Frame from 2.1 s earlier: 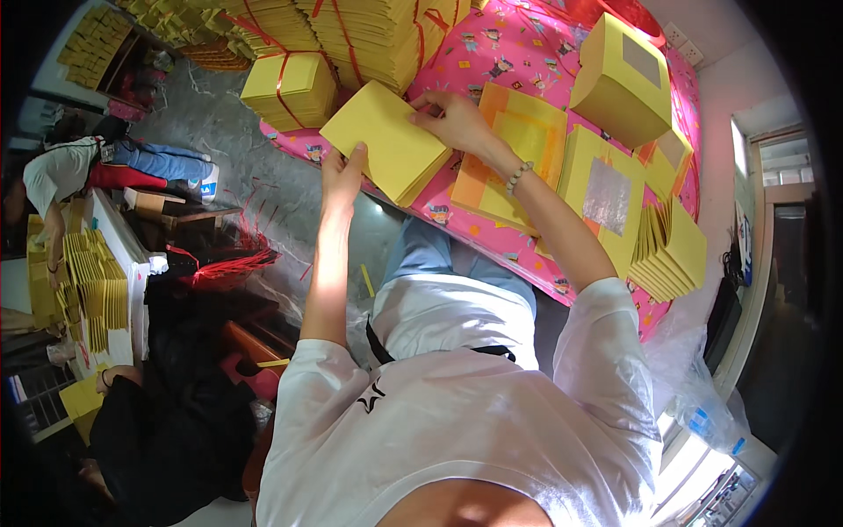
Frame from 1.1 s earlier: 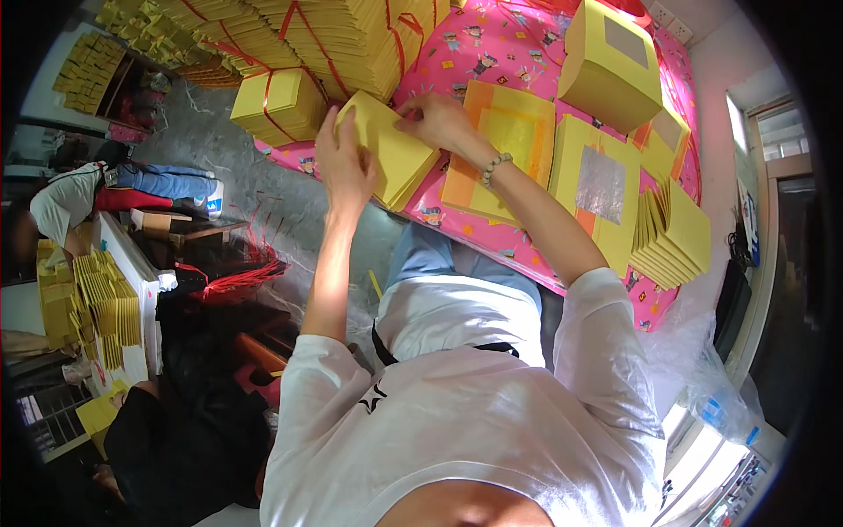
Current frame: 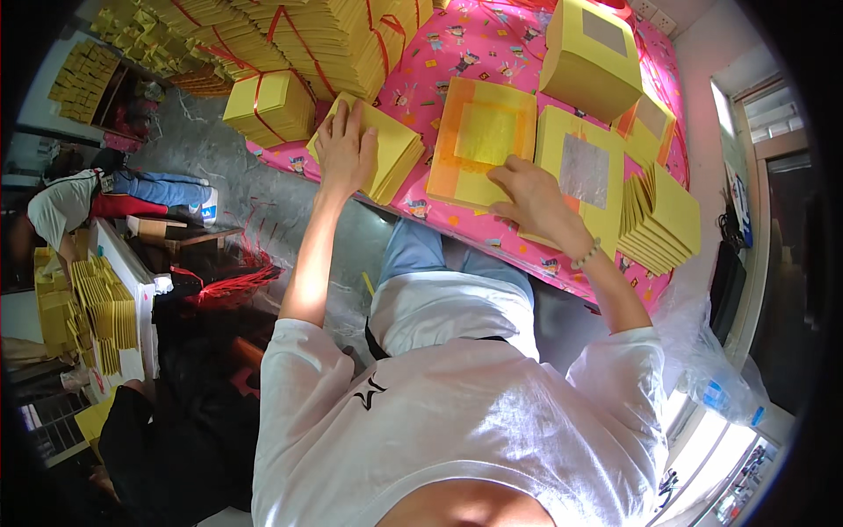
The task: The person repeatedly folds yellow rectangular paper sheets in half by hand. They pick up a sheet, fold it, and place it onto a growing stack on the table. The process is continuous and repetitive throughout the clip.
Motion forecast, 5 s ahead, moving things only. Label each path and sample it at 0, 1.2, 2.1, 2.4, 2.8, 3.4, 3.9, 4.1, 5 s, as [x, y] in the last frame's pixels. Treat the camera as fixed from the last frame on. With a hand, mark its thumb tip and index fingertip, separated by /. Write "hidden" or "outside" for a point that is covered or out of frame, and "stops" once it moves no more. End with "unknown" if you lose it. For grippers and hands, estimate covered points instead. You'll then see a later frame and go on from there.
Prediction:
yellow paper sheet with gold foil: [483, 140] [492, 143] [491, 143] [494, 135] [509, 120] [518, 151] [504, 160] [499, 157] [501, 146]
left hand: [372, 132]/[357, 102] [439, 200]/[439, 170] [441, 198]/[439, 170] [460, 191]/[469, 163] [459, 160]/[468, 140] [470, 169]/[466, 151] [477, 160]/[473, 131] [480, 147]/[485, 132] [484, 147]/[479, 121]
right hand: [495, 207]/[496, 177] [498, 190]/[509, 187] [500, 187]/[510, 187] [502, 183]/[510, 180] [536, 150]/[560, 129] [505, 178]/[505, 150] [513, 151]/[505, 145] [511, 143]/[503, 140] [504, 161]/[517, 123]

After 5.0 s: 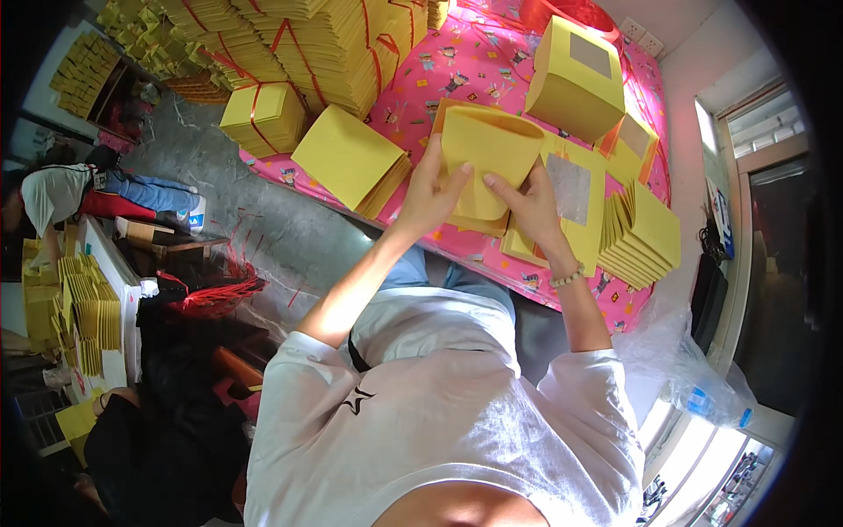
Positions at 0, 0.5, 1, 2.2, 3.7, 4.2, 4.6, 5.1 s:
yellow paper sheet with gold foil: [485, 163] [486, 164] [481, 165] [497, 175] [469, 194] [456, 197] [453, 196] [441, 162]
left hand: [468, 165]/[465, 140] [470, 162]/[465, 143] [474, 148]/[481, 137] [476, 177]/[466, 152] [451, 184]/[449, 161] [440, 188]/[434, 156] [436, 188]/[432, 159] [427, 149]/[422, 130]
right hand: [487, 178]/[502, 142] [488, 173]/[495, 146] [490, 153]/[487, 149] [494, 187]/[500, 162] [504, 158]/[490, 154] [483, 183]/[472, 184] [478, 192]/[469, 193] [459, 164]/[461, 172]

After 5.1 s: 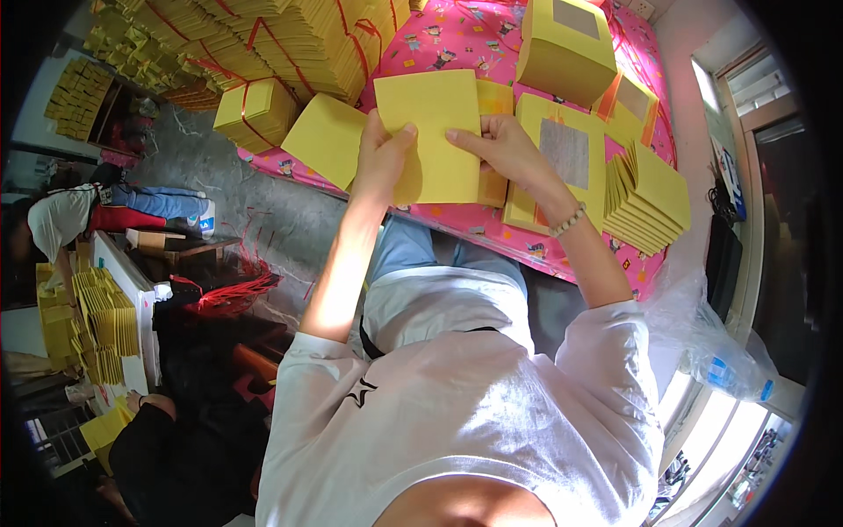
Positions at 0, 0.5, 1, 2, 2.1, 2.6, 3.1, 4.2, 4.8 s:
yellow paper sheet with gold foil: [429, 136] [418, 122] [355, 120] [247, 142] [268, 132] [307, 131] [324, 131] [340, 132] [340, 132]
left hand: [414, 124]/[408, 107] [393, 115]/[386, 94] [354, 130]/[342, 109] [303, 153]/[298, 135] [305, 142]/[304, 132] [327, 149]/[323, 139] [332, 153]/[296, 142] [351, 132]/[335, 105] [364, 148]/[361, 122]
right hand: [447, 135]/[452, 144] [439, 149]/[444, 156] [430, 168]/[430, 172] [361, 129]/[368, 131] [359, 117]/[372, 113] [367, 124]/[374, 114] [369, 129]/[377, 115] [452, 159]/[455, 137] [475, 197]/[485, 189]

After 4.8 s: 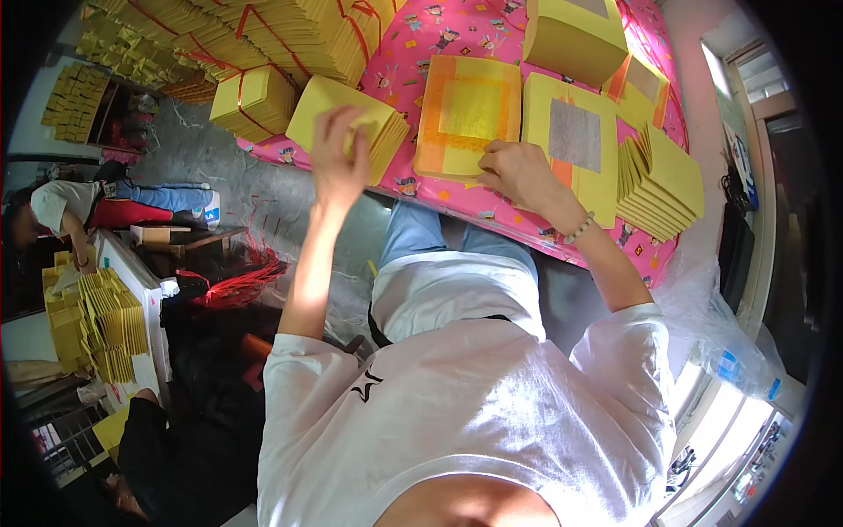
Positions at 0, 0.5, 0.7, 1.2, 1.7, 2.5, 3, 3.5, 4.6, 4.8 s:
yellow paper sheet with gold foil: [469, 116] [470, 116] [470, 116] [471, 114] [480, 90] [490, 129] [480, 131] [481, 126] [476, 132] [472, 124]
left hand: [366, 133]/[362, 107] [431, 178]/[433, 145] [430, 176]/[432, 144] [439, 176]/[438, 144] [439, 141]/[454, 117] [461, 139]/[444, 107] [458, 130]/[465, 101] [463, 124]/[462, 104] [453, 120]/[451, 106] [450, 105]/[453, 98]
right hand: [483, 181]/[494, 172] [484, 160]/[495, 162] [485, 159]/[498, 160] [485, 157]/[496, 157] [511, 119]/[535, 91] [495, 133]/[495, 117] [492, 126]/[492, 111] [489, 140]/[495, 108] [491, 121]/[486, 118] [487, 104]/[483, 110]

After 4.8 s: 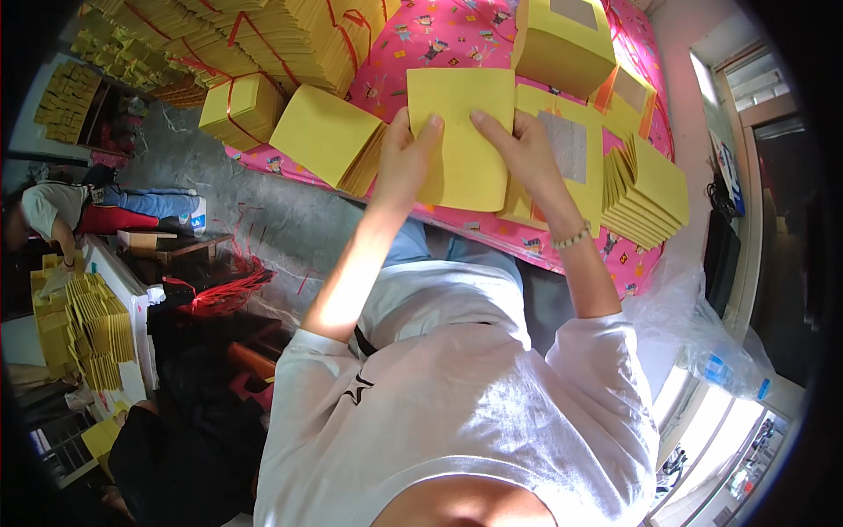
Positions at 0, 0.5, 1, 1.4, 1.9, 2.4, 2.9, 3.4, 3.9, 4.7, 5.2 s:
yellow paper sheet with gold foil: [460, 137] [458, 136] [452, 162] [441, 192] [386, 238] [350, 224] [310, 160] [323, 133] [329, 134] hidden hidden
left hand: [438, 117]/[441, 110] [436, 116]/[441, 106] [430, 147]/[432, 129] [414, 180]/[413, 158] [360, 242]/[356, 222] [325, 234]/[322, 213] [284, 170]/[282, 156] [307, 136]/[308, 132] [314, 138]/[315, 134] [303, 172]/[316, 168] [331, 164]/[303, 146]
right hand: [475, 116]/[471, 123] [481, 101]/[472, 119] [489, 117]/[477, 129] [470, 183]/[459, 183] [418, 244]/[433, 253] [401, 246]/[427, 253] [364, 157]/[369, 156] [362, 115]/[371, 109] [372, 120]/[381, 115] [356, 141]/[358, 136] [378, 155]/[373, 108]

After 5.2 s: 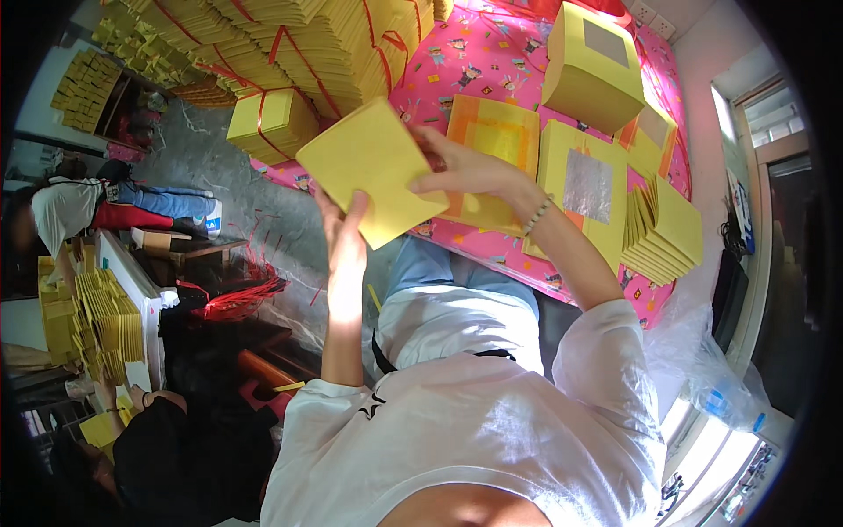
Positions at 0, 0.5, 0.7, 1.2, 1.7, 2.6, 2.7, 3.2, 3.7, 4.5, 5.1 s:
stack of folded yellow sheets: [373, 171] [498, 149] [500, 148] [503, 151] [528, 152] [534, 143] [534, 143] [535, 142] [526, 147] [373, 176] [375, 170]
yellow paper sheet with gold foil: [493, 145] [493, 145] [493, 145] [493, 145] [493, 145] [493, 145] [493, 145] [493, 145] [493, 145] [493, 145] [491, 163]
left hand: [364, 191]/[334, 168] [482, 190]/[444, 140] [489, 191]/[444, 140] [487, 190]/[440, 136] [480, 190]/[445, 141] [479, 190]/[445, 147] [479, 190]/[445, 147] [480, 191]/[447, 147] [473, 180]/[437, 138] [341, 167]/[349, 163] [350, 161]/[349, 163]
right hand: [413, 186]/[407, 135] [509, 198]/[509, 128] [514, 202]/[517, 120] [447, 204]/[437, 126] [479, 190]/[483, 137] [541, 186]/[552, 147] [541, 187]/[550, 145] [542, 177]/[545, 149] [536, 168]/[537, 137] [497, 224]/[505, 207] [500, 209]/[517, 210]

